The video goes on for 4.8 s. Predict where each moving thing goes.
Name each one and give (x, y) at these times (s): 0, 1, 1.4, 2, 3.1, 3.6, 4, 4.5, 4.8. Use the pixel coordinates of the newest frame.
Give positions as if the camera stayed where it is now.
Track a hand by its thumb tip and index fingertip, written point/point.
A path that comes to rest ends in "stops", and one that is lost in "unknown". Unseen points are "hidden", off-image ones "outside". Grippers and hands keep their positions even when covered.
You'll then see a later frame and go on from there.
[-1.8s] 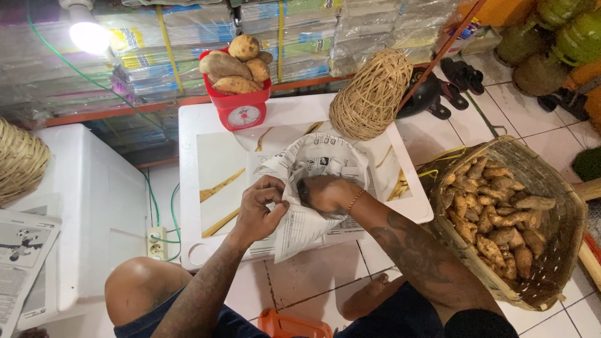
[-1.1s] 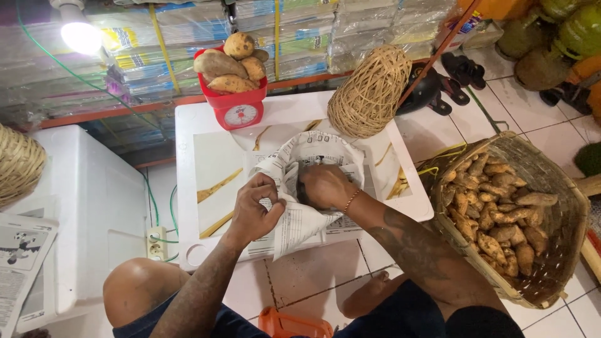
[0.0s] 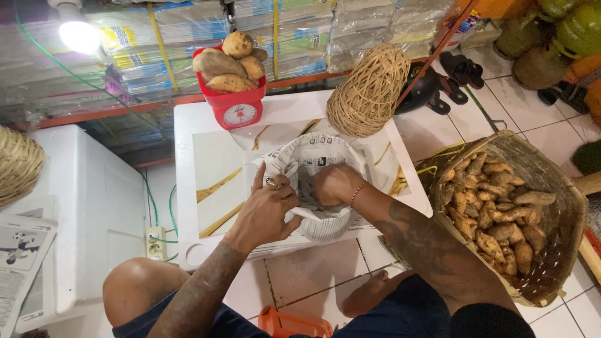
left hand: (301, 217)/(296, 207) (305, 217)/(306, 213) (308, 214)/(309, 213) (305, 213)/(309, 213) (309, 215)/(312, 213) (307, 213)/(310, 213) (304, 214)/(308, 212) (306, 212)/(309, 212) (308, 210)/(312, 208)
right hand: (329, 192)/(331, 192) (318, 200)/(309, 190) (312, 165)/(305, 166) (329, 193)/(335, 198) (318, 195)/(307, 188) (324, 194)/(329, 192) (322, 189)/(328, 193) (315, 180)/(319, 181) (322, 188)/(330, 193)

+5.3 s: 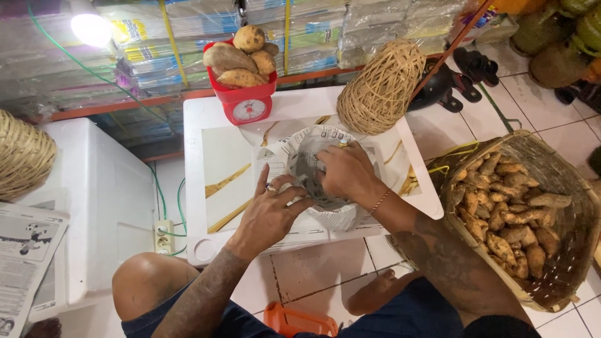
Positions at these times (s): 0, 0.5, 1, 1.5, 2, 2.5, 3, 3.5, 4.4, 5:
newspaper basket liner: (325, 175) (303, 168) (296, 164) (293, 164) (297, 169) (294, 174) (301, 165) (308, 165) stops
orange sweet potato with dark patches: (249, 38) (249, 38) (245, 37) (246, 36) (296, 2) (299, 134) (307, 181) (297, 176) (294, 161) (292, 165)
left hand: (305, 207)/(312, 204) (291, 204)/(299, 200) (286, 206)/(295, 199) (278, 202)/(296, 194) (275, 200)/(292, 197) (305, 214)/(301, 208) (301, 206)/(308, 203) (292, 201)/(301, 202) stops
right hand: (314, 173)/(319, 160) (278, 78)/(284, 66) (244, 48)/(250, 24) (246, 45)/(252, 23) (309, 18)/(313, 4) (296, 151)/(298, 137) (323, 187)/(321, 178) (312, 171)/(311, 173) (286, 171)/(306, 162) (298, 176)/(311, 176)

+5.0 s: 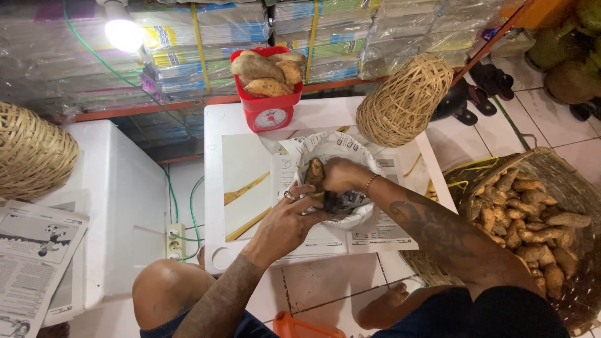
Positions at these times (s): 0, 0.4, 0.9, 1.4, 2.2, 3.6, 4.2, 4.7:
newspaper basket liner: (335, 180) (336, 184) (333, 181) (332, 184) (319, 179) (329, 183) stops
large grey-brown sweet potato: (257, 68) (257, 68) (257, 68) (257, 68) (252, 67) (328, 184) stops
left hand: (321, 216)/(328, 219) (327, 221)/(327, 217) (332, 220)/(338, 217) (336, 220)/(338, 216) (330, 218)/(338, 213) (332, 217)/(338, 216) stops
right hand: (318, 186)/(331, 187) (322, 187)/(332, 187) (324, 192)/(332, 186) (322, 194)/(333, 183) (243, 81)/(244, 55) (330, 191)/(334, 194) (334, 184)/(337, 174) (333, 183)/(347, 180)

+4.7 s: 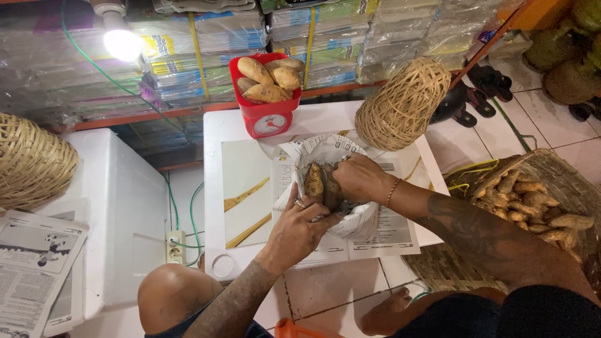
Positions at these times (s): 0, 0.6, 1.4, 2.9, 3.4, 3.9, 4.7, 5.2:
speckled orange sweet potato: (286, 78) (286, 78) (278, 76) (341, 135) (344, 189) stops
right hand: (333, 188)/(347, 184) (321, 159)/(333, 155) (289, 86)/(294, 62) (353, 138)/(347, 120) (340, 186)/(336, 185) (351, 192)/(343, 188) (294, 114)/(296, 112) (291, 76)/(288, 55)

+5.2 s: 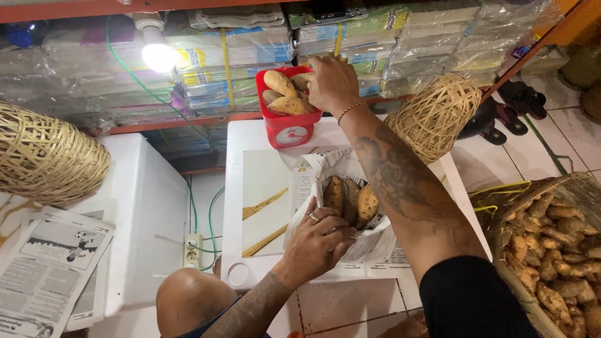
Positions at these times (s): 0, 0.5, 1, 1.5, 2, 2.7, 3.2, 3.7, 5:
long greyish sweet potato: (304, 80) (305, 82) (308, 79) (335, 108) (362, 191) (336, 194) (335, 193) (340, 194) (340, 194)
right hand: (315, 89)/(313, 68) (311, 80)/(312, 81) (319, 89)/(320, 75) (345, 116)/(350, 101) (367, 184)/(357, 176) (331, 189)/(332, 176) (335, 185)/(336, 172) (337, 172)/(339, 175) (288, 121)/(285, 96)

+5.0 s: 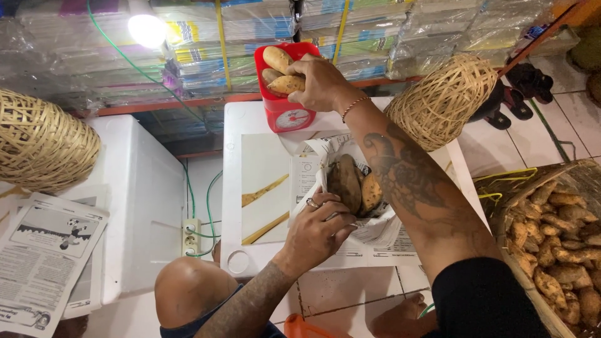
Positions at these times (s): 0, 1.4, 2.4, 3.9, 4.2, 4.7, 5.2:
newspaper basket liner: (352, 188) (358, 192) (359, 187) (323, 180) (333, 182) (357, 188) (360, 187)
tapered orange sweet potato: (287, 84) (354, 114) (334, 179) stops
pale yellow sweet potato: (279, 60) (279, 60) (279, 60) (276, 55) (282, 49) (340, 134) (363, 189)
right hand: (291, 102)/(287, 75) (358, 113)/(354, 98) (341, 193)/(335, 163) (267, 75)/(277, 47) (280, 56)/(280, 37) (334, 135)/(339, 106) (352, 190)/(361, 169)

